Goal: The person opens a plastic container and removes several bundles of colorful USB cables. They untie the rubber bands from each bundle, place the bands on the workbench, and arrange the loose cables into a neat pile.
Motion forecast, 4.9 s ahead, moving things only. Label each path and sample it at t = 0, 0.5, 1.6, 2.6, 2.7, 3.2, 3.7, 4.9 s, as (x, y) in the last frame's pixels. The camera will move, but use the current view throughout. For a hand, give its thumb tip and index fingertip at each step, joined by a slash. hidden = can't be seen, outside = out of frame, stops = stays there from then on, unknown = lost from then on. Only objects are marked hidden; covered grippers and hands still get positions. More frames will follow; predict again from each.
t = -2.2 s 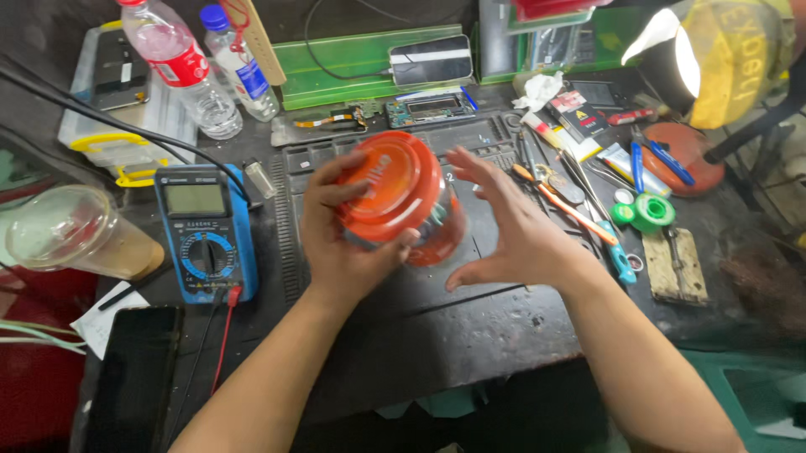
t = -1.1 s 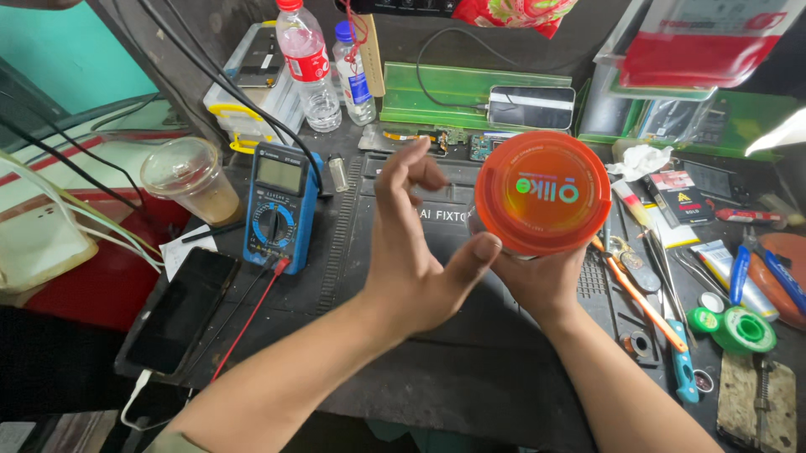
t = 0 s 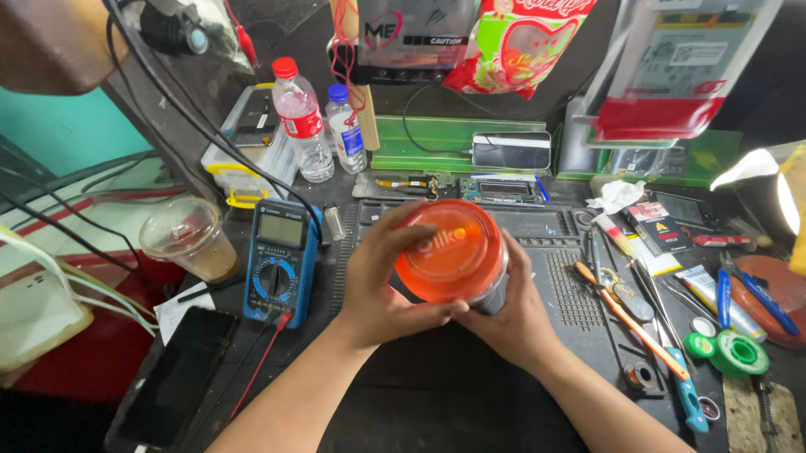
clear plastic jar with orange label: (472, 274) (515, 239) (536, 230) (505, 249) (466, 257) (467, 259) (499, 254) (532, 240)
orange jar lid: (450, 249) (400, 214) (450, 183) (488, 200) stops
bunch of pastel USB cable bundles: hidden (521, 227) (538, 221) (499, 252) (461, 259) (471, 258) (488, 269) (493, 307)
left hand: (464, 310)/(436, 229) (428, 235)/(394, 204) (427, 177)/(430, 187) (466, 312)/(412, 207) (467, 311)/(411, 213) (473, 301)/(402, 196) (475, 327)/(432, 215) (476, 300)/(451, 248)
right hand: (451, 310)/(507, 227) (484, 278)/(571, 207) (504, 259)/(607, 202) (495, 288)/(551, 229) (482, 304)/(505, 250) (456, 306)/(496, 241) (477, 301)/(511, 237) (583, 256)/(603, 222)

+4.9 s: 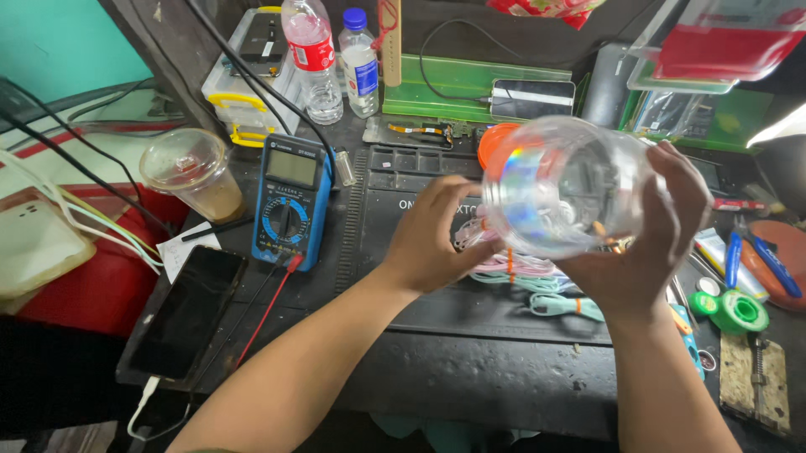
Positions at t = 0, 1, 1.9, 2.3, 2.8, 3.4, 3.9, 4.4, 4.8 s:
clear plastic jar with orange label: (563, 189) (419, 104) stops
bunch of pastel USB cable bundles: (510, 258) (495, 245) (544, 244) (583, 241) (582, 231) (542, 222) stops
mint green coiled USB cable: (567, 306) (567, 306) (592, 237) (617, 197) (608, 165) (442, 217) (456, 227) (466, 217) (456, 220)
orange rubber band: (578, 306) (578, 306) hidden hidden (610, 174) (445, 220) (454, 235) (464, 234) (479, 216)
left hand: (501, 247)/(474, 194) (514, 342)/(506, 319) (517, 285)/(505, 195) (547, 272)/(556, 197) (564, 245)/(557, 168) (433, 189)/(468, 184) (441, 194)/(471, 191) (459, 198)/(469, 203) (451, 201)/(443, 240)
right hand: (626, 203)/(652, 168) (413, 132)/(366, 132) (610, 249)/(606, 234) (631, 209)/(621, 199) (618, 193)/(615, 157) (465, 236)/(458, 224) (471, 238)/(464, 236) (477, 237)/(476, 240) (489, 212)/(492, 217)

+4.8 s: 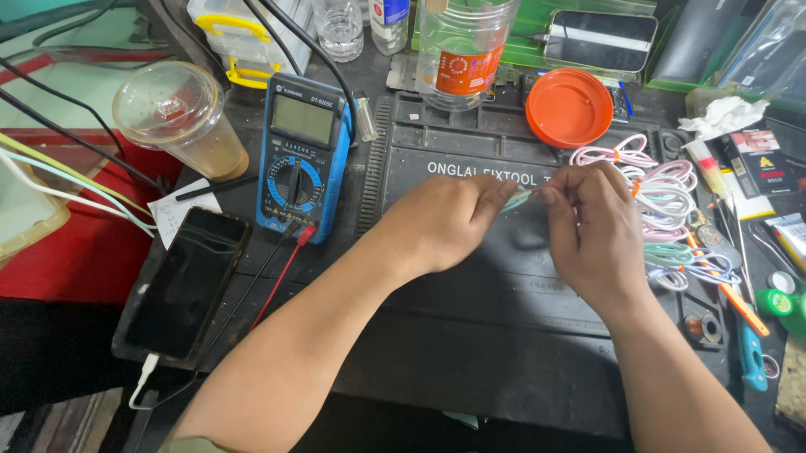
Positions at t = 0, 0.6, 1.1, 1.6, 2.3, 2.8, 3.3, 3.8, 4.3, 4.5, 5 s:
orange jar lid: (569, 108) (569, 108) (569, 108) (569, 108) (569, 108) (569, 108) (564, 56) (528, 69) (545, 72) (551, 74) (567, 77)
mint green coiled USB cable: (514, 199) (520, 299) (461, 246) (452, 201) (532, 188) (634, 132) (550, 91) (558, 28) (492, 19) (504, 5) (688, 94)
orange rubber band: (536, 191) (580, 161) (427, 129) (410, 137) stops
left hand: (508, 173)/(487, 217) (545, 276)/(527, 298) (529, 284)/(520, 289) (527, 181)/(551, 190) (534, 211)/(514, 142) (531, 225)/(529, 202) (531, 235)/(521, 220) (534, 232)/(517, 220) (535, 240)/(518, 225) (534, 241)/(520, 223) (537, 250)/(525, 231)
right hand: (549, 187)/(552, 194) (576, 170)/(582, 170) (430, 133)/(437, 133) (436, 135)/(430, 130) (510, 235)/(515, 182) (589, 164)/(619, 160) (562, 113)/(569, 106) (542, 66)/(562, 42) (493, 42)/(527, 43) (491, 42)/outside (667, 109)/(674, 96)

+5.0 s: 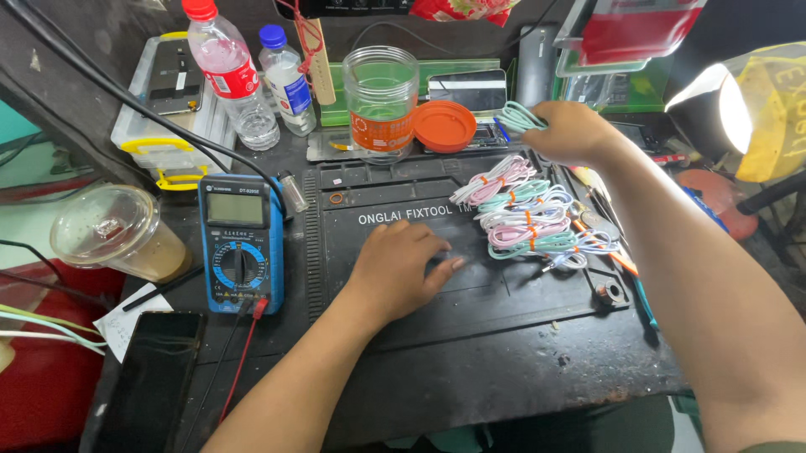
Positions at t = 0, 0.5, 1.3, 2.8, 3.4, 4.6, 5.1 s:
mint green coiled USB cable: (524, 121) (550, 159) (561, 258) (544, 283) stops
white coiled USB cable: hidden hidden (518, 209) (462, 191) (426, 215) (432, 221) (421, 216)
orange rubber band: hidden hidden (519, 211) (464, 195) (430, 217) (443, 226) (443, 227)
left hand: (457, 262)/(446, 249) (456, 260)/(445, 247) (461, 271)/(452, 255) (437, 220)/(443, 205) (426, 205)/(431, 184) (442, 213)/(443, 208) (432, 212)/(437, 209)
right hand: (526, 130)/(530, 120) (548, 181)/(553, 169) (559, 273)/(555, 252) (475, 209)/(479, 199) (440, 220)/(433, 232) (442, 230)/(446, 229) (448, 235)/(446, 215)

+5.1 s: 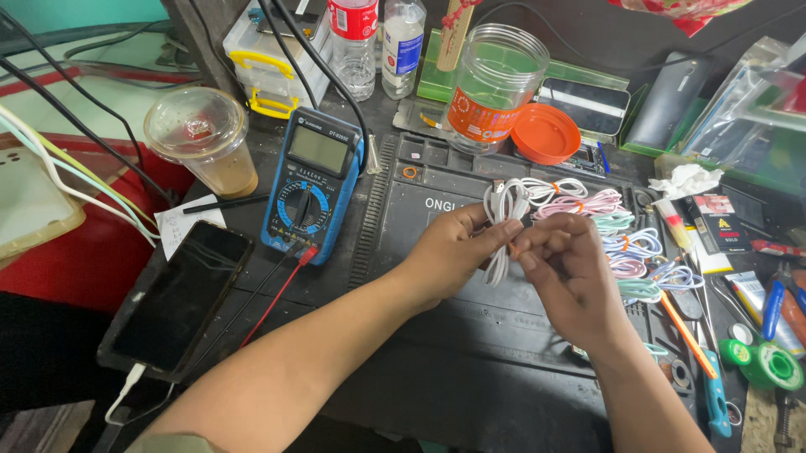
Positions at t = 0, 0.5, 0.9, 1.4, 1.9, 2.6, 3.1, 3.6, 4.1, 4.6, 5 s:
white coiled USB cable: (501, 226) (483, 214) (479, 190) (658, 352) (609, 340) stops
orange rubber band: (520, 245) (606, 231) (691, 218) outside (555, 239) (530, 238) (535, 257) (510, 214) (462, 191) (423, 172) (423, 172)
left hand: (516, 226)/(519, 225) (493, 199)/(498, 214) (488, 191)/(493, 207) (641, 351)/(664, 284) (536, 244)/(558, 231) (538, 246)/(540, 229) (535, 251)/(540, 250) (504, 220)/(497, 216) (399, 188)/(409, 188) (511, 235)/(512, 228) (518, 245)/(515, 243)
right hand: (527, 257)/(534, 235) (492, 289)/(474, 291) (616, 233)/(608, 238) outside (559, 250)/(596, 230) (597, 240)/(588, 185) (538, 273)/(568, 188) (591, 227)/(619, 194) (629, 209)/(645, 202) (631, 264)/(625, 260) (601, 281)/(598, 255)

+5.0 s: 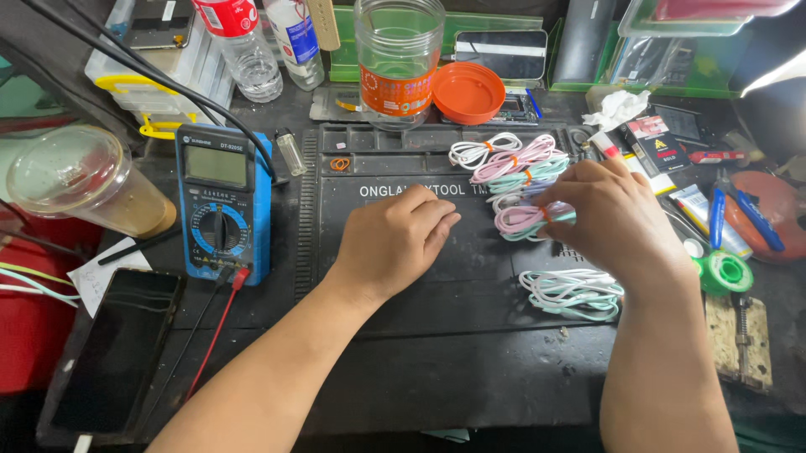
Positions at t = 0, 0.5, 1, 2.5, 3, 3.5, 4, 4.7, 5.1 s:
pink coiled USB cable: (534, 218) (536, 193) (474, 191) (476, 201) (428, 160) (380, 151) (576, 272) (527, 267) (527, 267)
orange rubber band: (545, 215) (540, 190) (458, 205) (489, 146) (565, 153) (555, 142) (662, 116) (478, 194) hidden
left hand: (450, 217)/(448, 215) (480, 235)/(471, 192) (459, 215)/(482, 216) (461, 216)/(469, 203) (418, 195)/(448, 190) (383, 172)/(389, 155) (566, 293)/(561, 212) (475, 209)/(481, 197) (344, 162)/(353, 164)
right hand: (545, 231)/(538, 205) (537, 198)/(537, 183) (472, 210)/(500, 190) (526, 174)/(502, 147) (570, 152)/(547, 148) (566, 153)/(559, 147) (655, 119)/(657, 120) (472, 211)/(473, 209) (497, 198)/(520, 176)

